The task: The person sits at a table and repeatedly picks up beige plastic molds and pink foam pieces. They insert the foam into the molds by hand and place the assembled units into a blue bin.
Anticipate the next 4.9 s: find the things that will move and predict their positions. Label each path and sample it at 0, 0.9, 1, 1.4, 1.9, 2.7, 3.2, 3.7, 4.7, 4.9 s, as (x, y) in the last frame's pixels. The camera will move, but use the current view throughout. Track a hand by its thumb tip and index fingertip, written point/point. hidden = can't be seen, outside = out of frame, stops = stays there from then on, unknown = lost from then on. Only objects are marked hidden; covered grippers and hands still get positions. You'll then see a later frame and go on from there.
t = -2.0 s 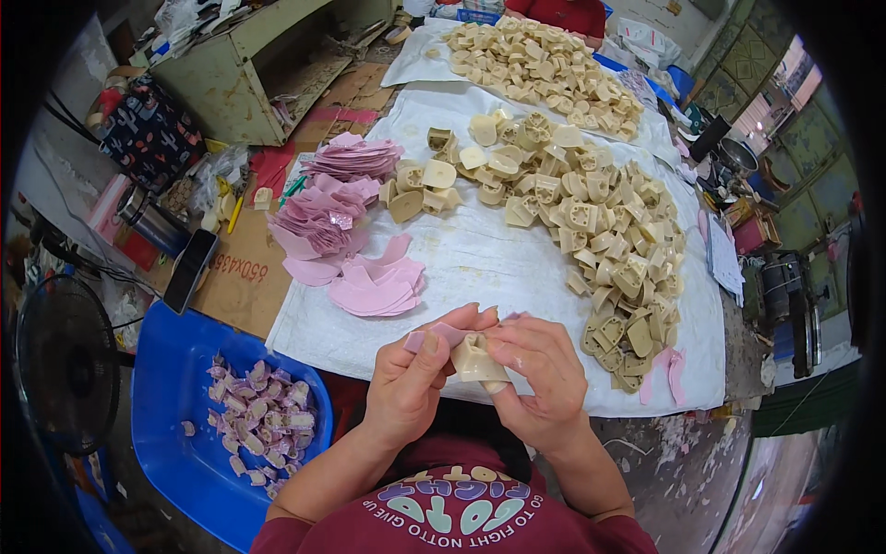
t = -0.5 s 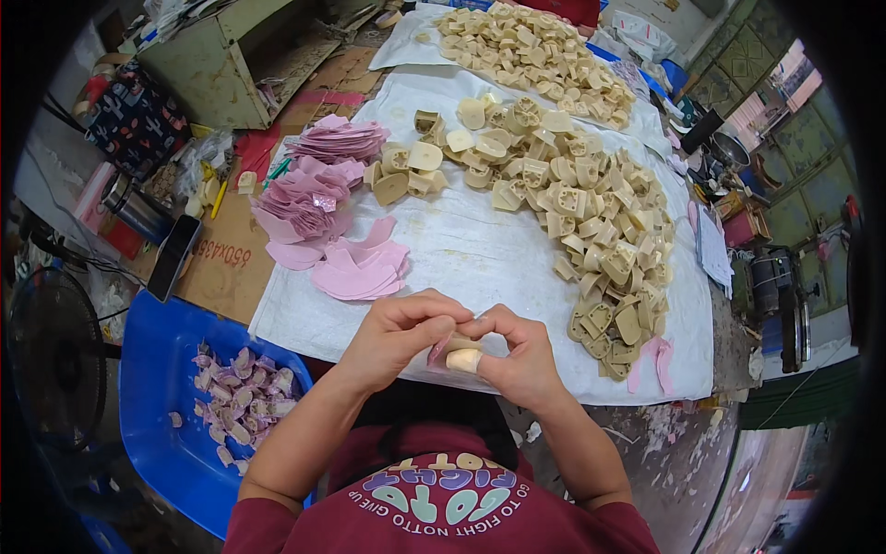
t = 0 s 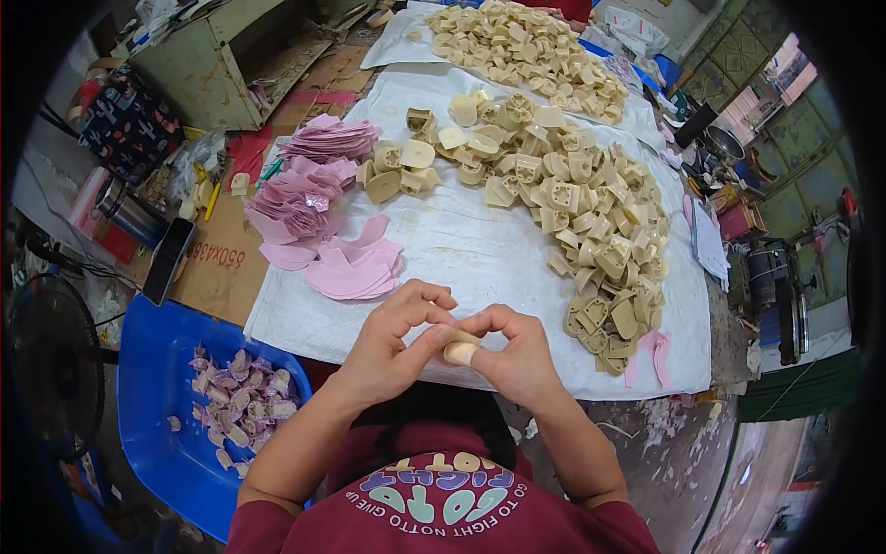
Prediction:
beige plastic heel mold: (461, 339) (465, 349) (466, 342) (467, 318) (461, 337) (448, 334) (437, 317) (451, 339) (456, 335) (467, 347)
pink glittery foam piece: (443, 349) (485, 338) (481, 334) (463, 323) (465, 356) (451, 351) (436, 335) (448, 353) (454, 330) (455, 357)
left hand: (445, 335)/(450, 327) (443, 364)/(455, 354) (444, 358)/(458, 345) (450, 331)/(460, 323) (459, 335)/(456, 321) (451, 336)/(445, 327) (412, 299)/(444, 280) (437, 306)/(436, 264) (463, 368)/(434, 263) (446, 363)/(478, 298)
right hand: (458, 348)/(460, 334) (503, 345)/(480, 329) (497, 339)/(477, 322) (473, 345)/(474, 307) (488, 360)/(478, 330) (467, 340)/(467, 329) (464, 350)/(467, 311) (453, 321)/(436, 288) (467, 335)/(456, 294) (483, 324)/(465, 307)

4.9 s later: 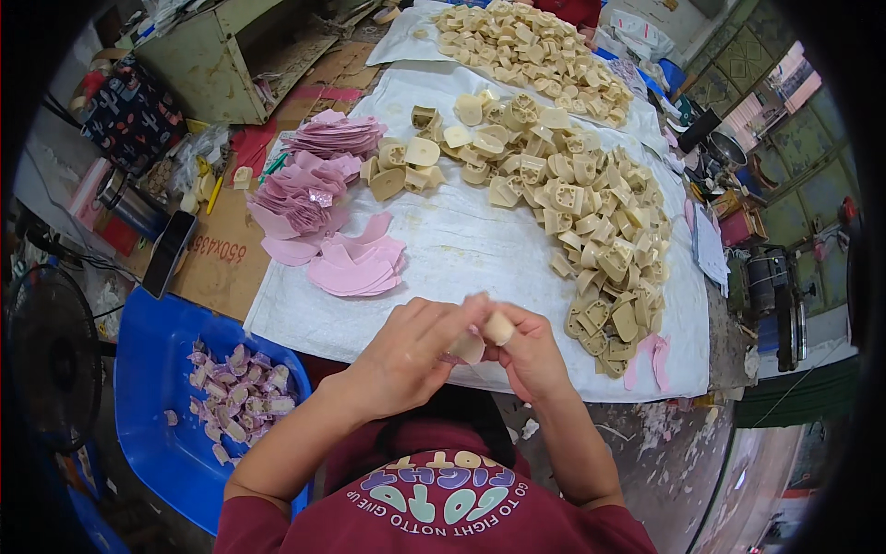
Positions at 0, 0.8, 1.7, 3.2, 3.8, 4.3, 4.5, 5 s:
pair of curved pink foam strips: (647, 359) (647, 359) (647, 359) (647, 359) (649, 357) (658, 355) (678, 345) (678, 333)
left hand: (447, 361)/(481, 297) (477, 348)/(460, 315) (470, 371)/(448, 339) (246, 403)/(244, 402) (339, 267)/(328, 229) (595, 375)/(629, 332) (575, 360)/(612, 323) (577, 358)/(610, 325)
right hand: (484, 323)/(467, 305) (491, 316)/(476, 304) (481, 354)/(462, 323) (459, 380)/(457, 357) (657, 370)/(674, 354) (668, 343)/(668, 338) (691, 332)/(691, 332) (693, 316)/(690, 306)

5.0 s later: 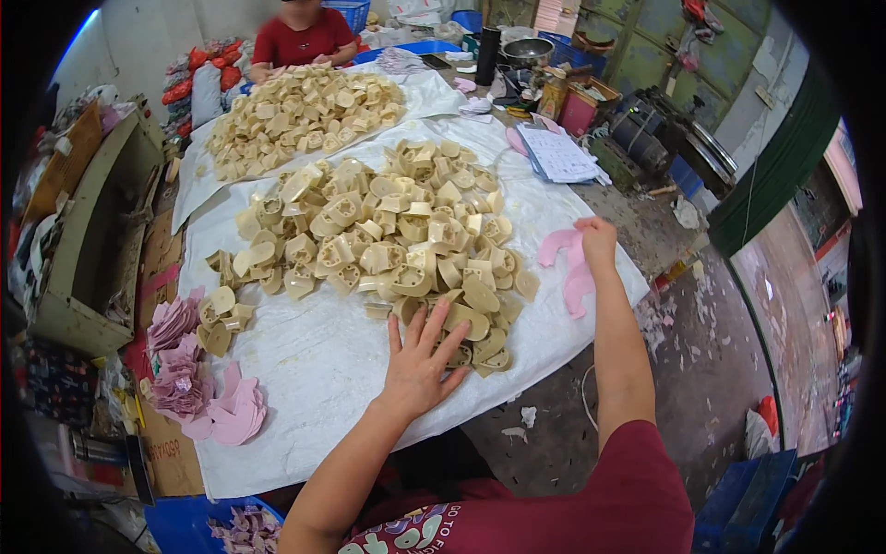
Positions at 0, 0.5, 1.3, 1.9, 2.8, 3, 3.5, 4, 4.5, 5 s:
handful of dark beige molds: hidden hidden (360, 350) (363, 352) (329, 365) (351, 370) (343, 357) (246, 397) (177, 448) (139, 424)
pile of beige plastic molds: (395, 231) (395, 231) (374, 219) (373, 228) (371, 218) stops
left hand: (463, 371)/(466, 326) (465, 369)/(466, 325) (382, 349)/(346, 320) (394, 371)/(339, 313) (301, 353)/(336, 333) (321, 356)/(357, 340) (316, 346)/(352, 325) (240, 380)/(264, 349) (153, 464)/(155, 430) (128, 439)/(132, 404)
right hand: (584, 229)/(576, 222) (617, 226)/(620, 206) (378, 299)/(375, 255) (461, 252)/(453, 222) (448, 286)/(467, 253) (492, 272)/(495, 254) (471, 267)/(476, 240) (288, 435)/(268, 393) (224, 482)/(188, 458) (172, 454)/(143, 390)

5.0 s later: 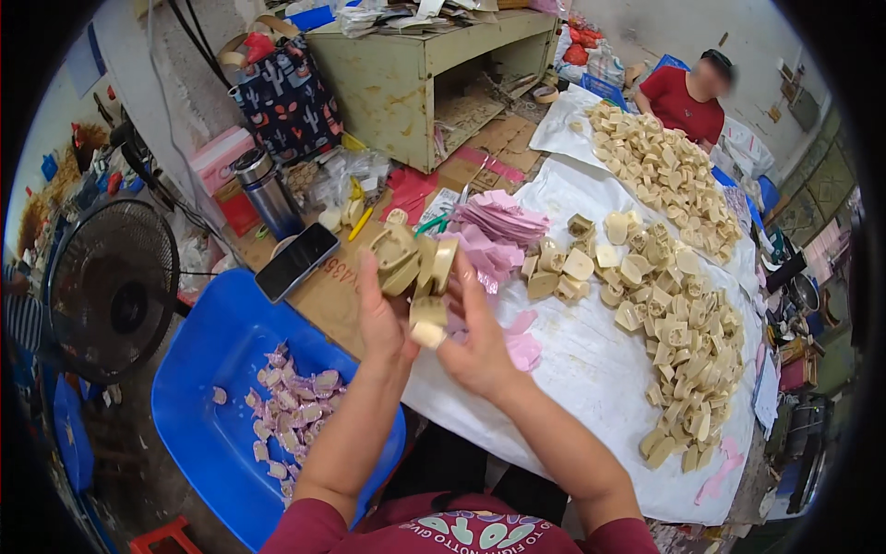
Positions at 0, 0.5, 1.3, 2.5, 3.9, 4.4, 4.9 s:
handful of dark beige molds: (413, 266) (484, 147) (464, 177) stops
handful of dark beige molds: hidden hidden hidden (646, 450) (629, 437) (590, 428) (608, 296)
left hand: (365, 254)/(404, 233) (465, 123)/(484, 140) (461, 173)/(448, 164) (589, 420)/(611, 393) (624, 402)/(631, 390) (604, 394)/(612, 381) (616, 281)/(606, 251)
right hand: (418, 329)/(457, 249) (508, 161)/(505, 143) (574, 216)/(566, 194) (641, 461)/(672, 449) (642, 452)/(653, 431) (583, 444)/(606, 409) (613, 411)/(644, 375)

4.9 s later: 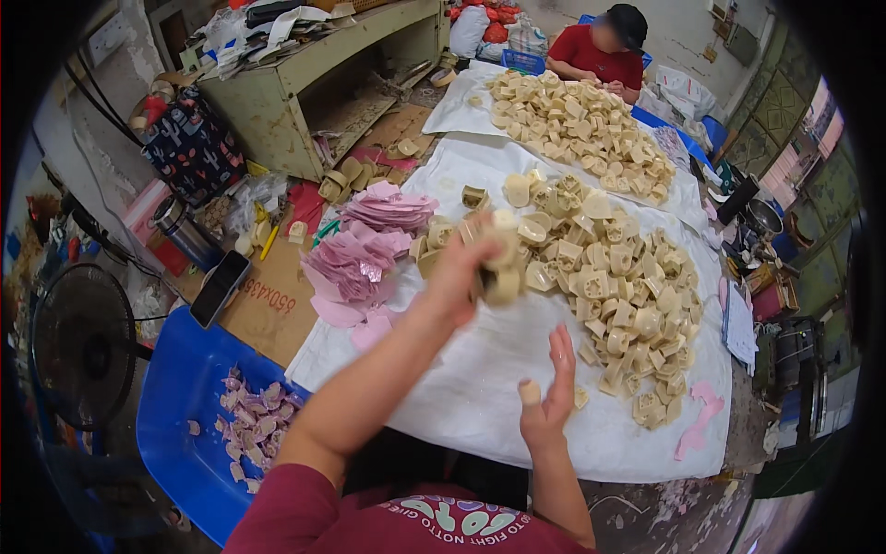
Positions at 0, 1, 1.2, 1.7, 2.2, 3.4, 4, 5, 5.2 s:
handful of dark beige molds: (496, 259) (418, 172) (407, 160) stops
pile of beige plastic molds: (613, 270) (613, 270) (613, 270) (613, 284) (603, 284) stops
left hand: (496, 242)/(489, 214) (513, 174)/(503, 117) (612, 316)/(645, 264) (569, 335)/(590, 314) (525, 354)/(523, 305) (499, 347)/(499, 309) (566, 325)/(577, 291) (568, 320)/(581, 310) (564, 324)/(572, 317)
right hand: (523, 378)/(555, 335) (547, 431)/(559, 410) (640, 431)/(668, 417) (620, 407)/(636, 387) (553, 311)/(569, 278) (546, 310)/(560, 273) (620, 310)/(636, 284) (644, 340)/(649, 323) (635, 309)/(643, 278)

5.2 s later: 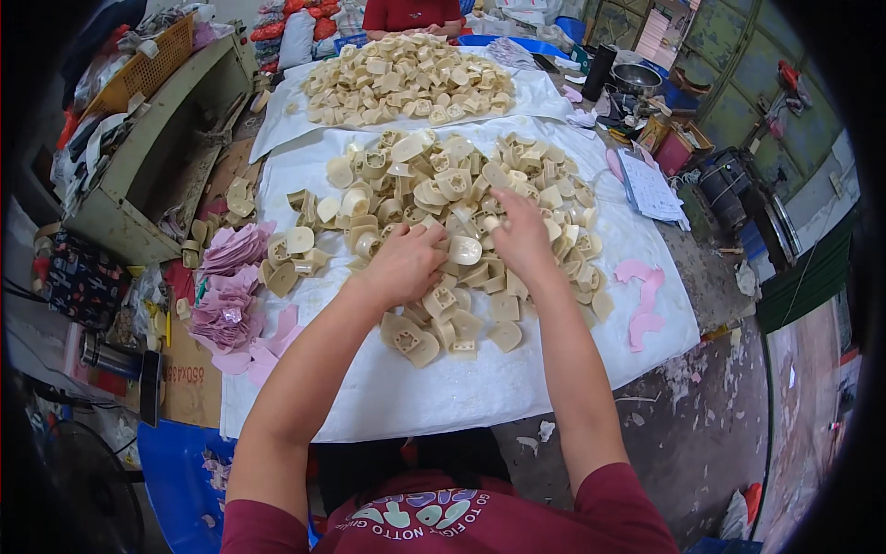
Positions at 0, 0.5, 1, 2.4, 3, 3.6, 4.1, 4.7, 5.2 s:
pile of beige plastic molds: (461, 222) (451, 223) (451, 223) (460, 228) (469, 222) (471, 214) (466, 228) (453, 226) (431, 222)
beige plastic heel mold: (432, 227) (411, 237) (379, 216) hidden hidden hidden hidden hidden hidden
dark beige plastic heel mold: hidden hidden hidden hidden hidden (568, 314) (568, 314) (591, 309) (419, 328)
left hand: (434, 273)/(440, 264) (403, 243)/(401, 224) (368, 208)/(369, 207) (195, 223)/(186, 205) (476, 343)/(486, 298) (436, 279)/(430, 249) (399, 327)/(395, 296) (409, 346)/(396, 316) (428, 355)/(415, 310)
right hand: (504, 225)/(497, 191) (489, 243)/(485, 219) (470, 276)/(457, 258) (584, 300)/(599, 280) (581, 286)/(586, 267) (466, 269)/(467, 241) (576, 335)/(588, 308) (586, 316)/(600, 297) (423, 347)/(427, 304)

